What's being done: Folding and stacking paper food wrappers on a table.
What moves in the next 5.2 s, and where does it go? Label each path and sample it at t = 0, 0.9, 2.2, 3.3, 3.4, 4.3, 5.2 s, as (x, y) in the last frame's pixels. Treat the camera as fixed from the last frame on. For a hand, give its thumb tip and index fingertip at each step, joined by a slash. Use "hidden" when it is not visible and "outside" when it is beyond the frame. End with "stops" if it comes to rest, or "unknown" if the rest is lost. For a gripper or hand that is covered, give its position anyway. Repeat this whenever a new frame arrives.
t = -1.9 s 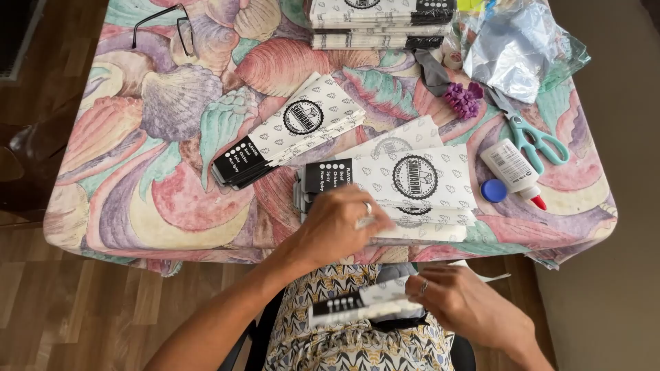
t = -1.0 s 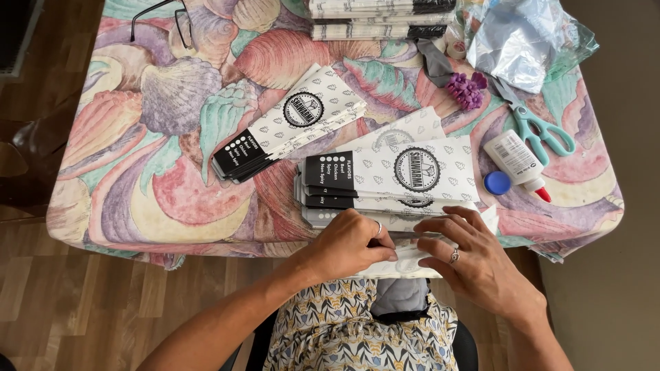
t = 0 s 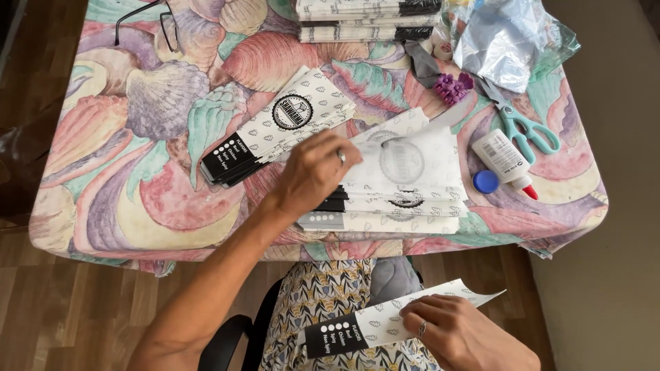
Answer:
printed paper wrapper: hidden hidden (383, 189) (384, 170) (384, 170) (384, 170) hidden
printed paper wrapper: hidden hidden hidden hidden hidden (389, 254) (380, 170)
bunch of folded paper wrappers: (390, 319) (396, 264) (379, 294) (397, 280) (396, 274) (385, 279) (378, 316)
left hand: (355, 153)/(355, 157) (386, 269)/(386, 261) (363, 138)/(342, 149) (389, 290)/(379, 270) (389, 275)/(377, 272) (387, 259)/(381, 253) (376, 197)/(366, 178)
right hand: (403, 330)/(416, 333) (409, 261)/(416, 262) (408, 344)/(414, 336) (407, 276)/(414, 277) (407, 272)/(415, 272) (402, 276)/(416, 272) (385, 317)/(395, 315)

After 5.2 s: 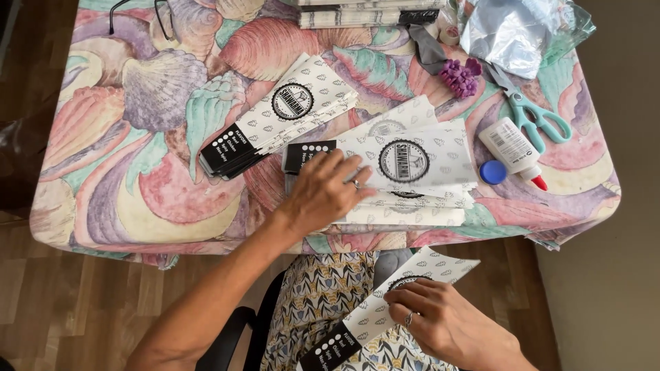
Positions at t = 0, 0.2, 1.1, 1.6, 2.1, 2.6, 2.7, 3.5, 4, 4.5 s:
printed paper wrapper: hidden hidden (384, 260) (387, 157) (379, 153) (378, 151) (378, 151) hidden hidden hidden
printed paper wrapper: hidden hidden hidden hidden hidden hidden hidden (387, 136) (382, 160) (379, 133)
bunch of folded paper wrappers: (379, 309) (379, 305) (381, 277) (385, 307) (388, 310) (397, 249) (396, 252) (389, 277) (442, 223) (374, 173)
left hand: (378, 188)/(368, 168) (385, 204)/(378, 177) (392, 270)/(385, 258) (369, 121)/(339, 123) (373, 186)/(354, 174) (386, 252)/(387, 244) (387, 254)/(384, 242) (368, 115)/(356, 113) (359, 178)/(357, 170) (296, 132)/(292, 154)
right hand: (387, 311)/(396, 308) (390, 303)/(399, 302) (404, 264)/(414, 252) (405, 349)/(417, 340) (410, 295)/(416, 303) (403, 252)/(409, 242) (409, 254)/(406, 238) (413, 333)/(414, 324) (475, 229)/(471, 226) (388, 200)/(395, 175)

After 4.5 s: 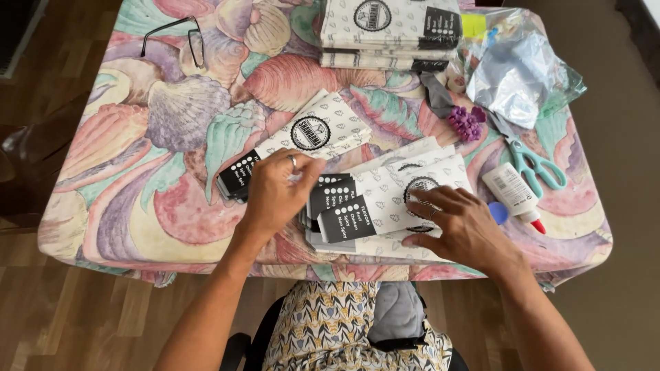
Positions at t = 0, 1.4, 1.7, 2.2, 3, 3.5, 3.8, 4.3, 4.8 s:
bunch of folded paper wrappers: (295, 141) (295, 141) (295, 141) (295, 141) (295, 141) (295, 141) (295, 141) (300, 144) (333, 112)
left hand: (322, 164)/(314, 184) (376, 246)/(364, 198) (385, 213)/(377, 180) (369, 221)/(356, 180) (344, 210)/(322, 179) (376, 217)/(367, 179) (378, 218)/(366, 181) (290, 168)/(282, 167) (311, 118)/(307, 117)
right hand: (403, 233)/(409, 210) (431, 238)/(403, 167) (388, 217)/(386, 176) (416, 220)/(426, 175) (448, 209)/(466, 174) (381, 220)/(375, 182) (407, 220)/(414, 176) (412, 225)/(425, 174) (451, 206)/(456, 155)

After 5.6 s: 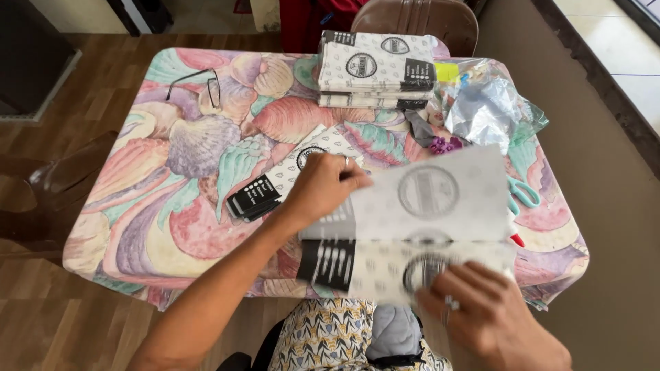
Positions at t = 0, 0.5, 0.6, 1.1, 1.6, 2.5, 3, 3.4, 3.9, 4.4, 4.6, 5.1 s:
bunch of folded paper wrappers: (407, 268) (402, 359) (402, 335) (405, 287) (390, 292) (400, 356) (396, 305) (408, 295) (392, 303) (393, 322) (402, 332) (397, 313)
printed paper wrapper: (407, 198) (388, 213) (384, 218) (381, 218) (381, 218) hidden hidden hidden hidden hidden hidden hidden
printed paper wrapper: hidden hidden hidden hidden (399, 269) (386, 208) (385, 217) (385, 217) (385, 217) hidden hidden hidden
printed paper wrapper: hidden hidden hidden hidden hidden hidden hidden hidden (402, 285) (388, 205) (392, 202) (386, 213)
left hand: (371, 183)/(367, 182) (370, 214)/(359, 225) (367, 233)/(362, 231) (387, 281)/(379, 274) (396, 287)/(390, 277) (380, 186)/(372, 180) (400, 274)/(379, 262) (392, 293)/(371, 298) (402, 296)/(398, 286) (374, 174)/(363, 168) (372, 179)/(360, 176) (381, 251)/(377, 225)
right hand: (418, 300)/(419, 297) (445, 356)/(440, 346) (448, 323)/(449, 331) (418, 281)/(415, 273) (418, 277)/(417, 262) outside (434, 318)/(445, 336) (426, 296)/(436, 295) (417, 294)/(423, 279) outside/(427, 363) outside (432, 319)/(426, 327)

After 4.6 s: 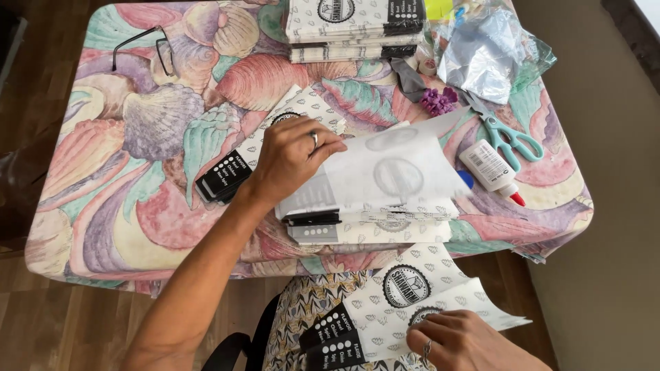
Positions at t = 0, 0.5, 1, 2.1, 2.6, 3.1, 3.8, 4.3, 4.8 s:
bunch of folded paper wrappers: (390, 314) (385, 293) (392, 263) (387, 358) (382, 278) (386, 283) (379, 348) (378, 297) (388, 263)
printed paper wrapper: (373, 173) (368, 185) (369, 187) hidden hidden hidden hidden hidden hidden
printed paper wrapper: hidden hidden hidden (375, 170) (369, 183) (369, 183) hidden hidden hidden
printed paper wrapper: hidden hidden hidden hidden hidden (389, 264) (383, 153) (372, 180) (372, 180)
left hand: (349, 148)/(335, 146) (366, 227)/(361, 198) (381, 275)/(372, 269) (349, 153)/(343, 149) (386, 259)/(372, 245) (384, 275)/(377, 265) (353, 132)/(349, 123) (378, 224)/(365, 218) (383, 263)/(376, 254)
right hand: (404, 370)/(427, 355) (423, 295)/(416, 306) (405, 273)/(409, 267) (406, 370)/(416, 357) (401, 290)/(408, 288) (400, 279)/(406, 268) (395, 365)/(404, 353) (400, 297)/(406, 294) (399, 269)/(408, 261)

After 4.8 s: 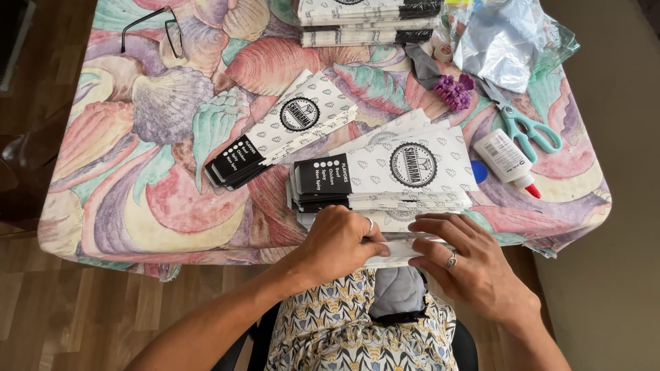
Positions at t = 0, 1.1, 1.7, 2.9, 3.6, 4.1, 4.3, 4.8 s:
bunch of folded paper wrappers: (397, 253) (399, 264) (403, 278) (400, 272) (407, 335) (395, 292) (399, 245) (417, 178)
printed paper wrapper: hidden (410, 230) (420, 224) (384, 171) (384, 171) hidden hidden hidden
printed paper wrapper: hidden hidden hidden hidden (404, 128) (385, 165) (385, 165) hidden
left hand: (391, 252)/(385, 243) (390, 238)/(384, 231) (390, 225)/(389, 228) (390, 284)/(362, 281) (364, 133)/(356, 137) (400, 216)/(396, 197) (384, 254)/(365, 256) (382, 151)/(368, 156)
right hand: (409, 258)/(419, 250) (420, 280)/(432, 278) (428, 296)/(433, 295) (410, 284)/(424, 285) (429, 366)/(447, 352) (419, 271)/(418, 267) (411, 256)/(420, 255) (488, 161)/(475, 157)

